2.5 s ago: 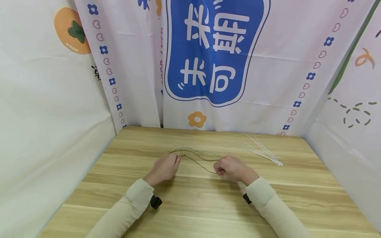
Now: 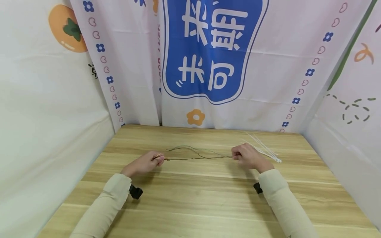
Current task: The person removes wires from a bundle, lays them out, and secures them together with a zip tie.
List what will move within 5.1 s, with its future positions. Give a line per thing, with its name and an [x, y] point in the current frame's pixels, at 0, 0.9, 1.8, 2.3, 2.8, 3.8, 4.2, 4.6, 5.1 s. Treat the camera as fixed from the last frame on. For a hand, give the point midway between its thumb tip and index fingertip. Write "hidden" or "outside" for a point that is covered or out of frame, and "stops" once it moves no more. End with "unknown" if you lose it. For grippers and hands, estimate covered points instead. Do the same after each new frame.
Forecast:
dark brown wire: [198, 158] [196, 155] [199, 151] stops
red-orange wire: [164, 159] [157, 154] [164, 149] [166, 152] [162, 151] [172, 156] [177, 157] [181, 159] [188, 161]
left hand: [157, 161] [149, 157] [156, 155] [158, 156] [156, 156] [164, 161] [167, 161] [173, 163] [179, 165]
right hand: [231, 157] [231, 155] [231, 155] [231, 158] [231, 158] [221, 156] [214, 159] [206, 162] [197, 164]

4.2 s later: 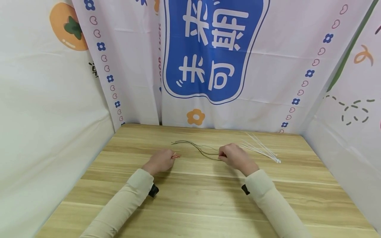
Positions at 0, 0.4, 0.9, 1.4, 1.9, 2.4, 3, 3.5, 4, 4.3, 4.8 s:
red-orange wire: [176, 156] [181, 158] [188, 160] [192, 163] [193, 165] [194, 165] [199, 163] stops
yellow wire: hidden hidden hidden hidden hidden hidden [189, 166] [183, 162] [178, 159] [180, 158] [178, 154]
left hand: [167, 160] [173, 162] [179, 164] [183, 166] [183, 167] [183, 168] [187, 171] [180, 166] [174, 163] [178, 164] [178, 161]
right hand: [214, 159] [206, 161] [196, 164] [191, 166] [196, 165] [198, 165] [205, 161] [212, 161] [212, 161] [212, 164] [216, 166]

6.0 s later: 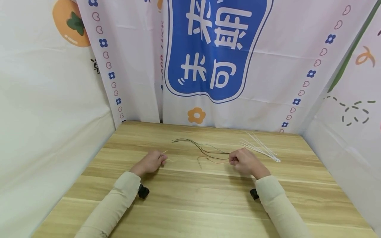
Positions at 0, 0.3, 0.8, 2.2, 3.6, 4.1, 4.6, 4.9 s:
red-orange wire: [213, 161] [208, 160] [200, 166] [202, 160] [204, 152] stops
yellow wire: [164, 153] [169, 155] [180, 157] [178, 159] [183, 151] [175, 145] [188, 150] [192, 153]
left hand: [160, 160] [164, 161] [174, 162] [170, 161] [171, 153] [166, 148] [170, 154] [173, 156]
right hand: [228, 163] [223, 163] [215, 166] [220, 161] [228, 157] [229, 158] [220, 153] [215, 155]

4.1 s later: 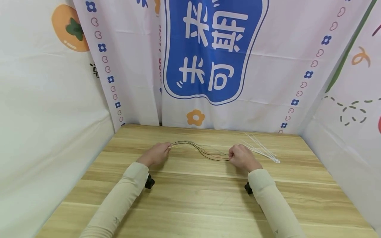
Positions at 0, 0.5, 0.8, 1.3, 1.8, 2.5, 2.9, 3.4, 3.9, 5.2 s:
yellow wire: [174, 147] [186, 153] [190, 155] [197, 156] [195, 158] [194, 156] [196, 158] [194, 158] [196, 157] [202, 160]
left hand: [165, 151] [169, 156] [172, 158] [177, 160] [179, 161] [171, 157] [168, 160] [164, 156] [163, 156] [166, 156]
right hand: [228, 159] [219, 154] [214, 156] [204, 160] [202, 162] [212, 160] [215, 159] [219, 160] [218, 159] [217, 158]

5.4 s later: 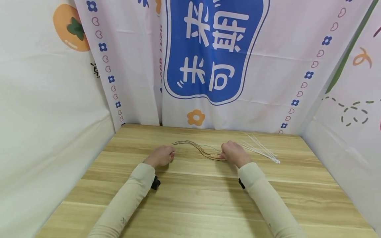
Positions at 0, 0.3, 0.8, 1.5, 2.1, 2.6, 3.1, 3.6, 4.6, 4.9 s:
thin light brown wire: hidden hidden hidden [189, 159] [194, 163] [196, 163] [200, 160] stops
left hand: [167, 156] [168, 157] [172, 160] [181, 164] [189, 168] [189, 167] [182, 166] [174, 162] [170, 158] [173, 157]
right hand: [218, 157] [218, 156] [213, 156] [198, 161] [189, 165] [194, 163] [211, 160] [217, 161] [221, 158] [223, 157]

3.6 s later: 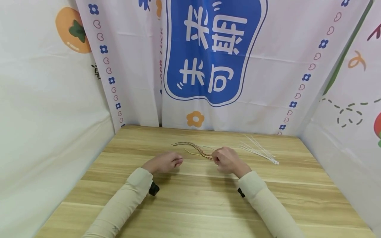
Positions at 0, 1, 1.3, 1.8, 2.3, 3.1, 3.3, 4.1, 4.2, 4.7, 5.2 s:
thin light brown wire: [198, 159] [199, 158] [201, 158] [202, 156] [201, 158] [205, 163] [205, 163] [205, 163] [205, 163] [206, 159] [205, 158]
thin gray wire: [205, 147] [205, 147] [205, 147] [205, 147] [205, 147] [205, 147] [205, 147] [207, 147] [207, 147] [207, 148] [207, 156]
left hand: [174, 162] [170, 158] [173, 157] [175, 156] [175, 158] [177, 155] [180, 155] [194, 153] [195, 153] [196, 152] [196, 156]
right hand: [217, 162] [220, 159] [222, 158] [221, 156] [217, 157] [218, 156] [218, 157] [233, 161] [236, 162] [247, 163] [260, 164]

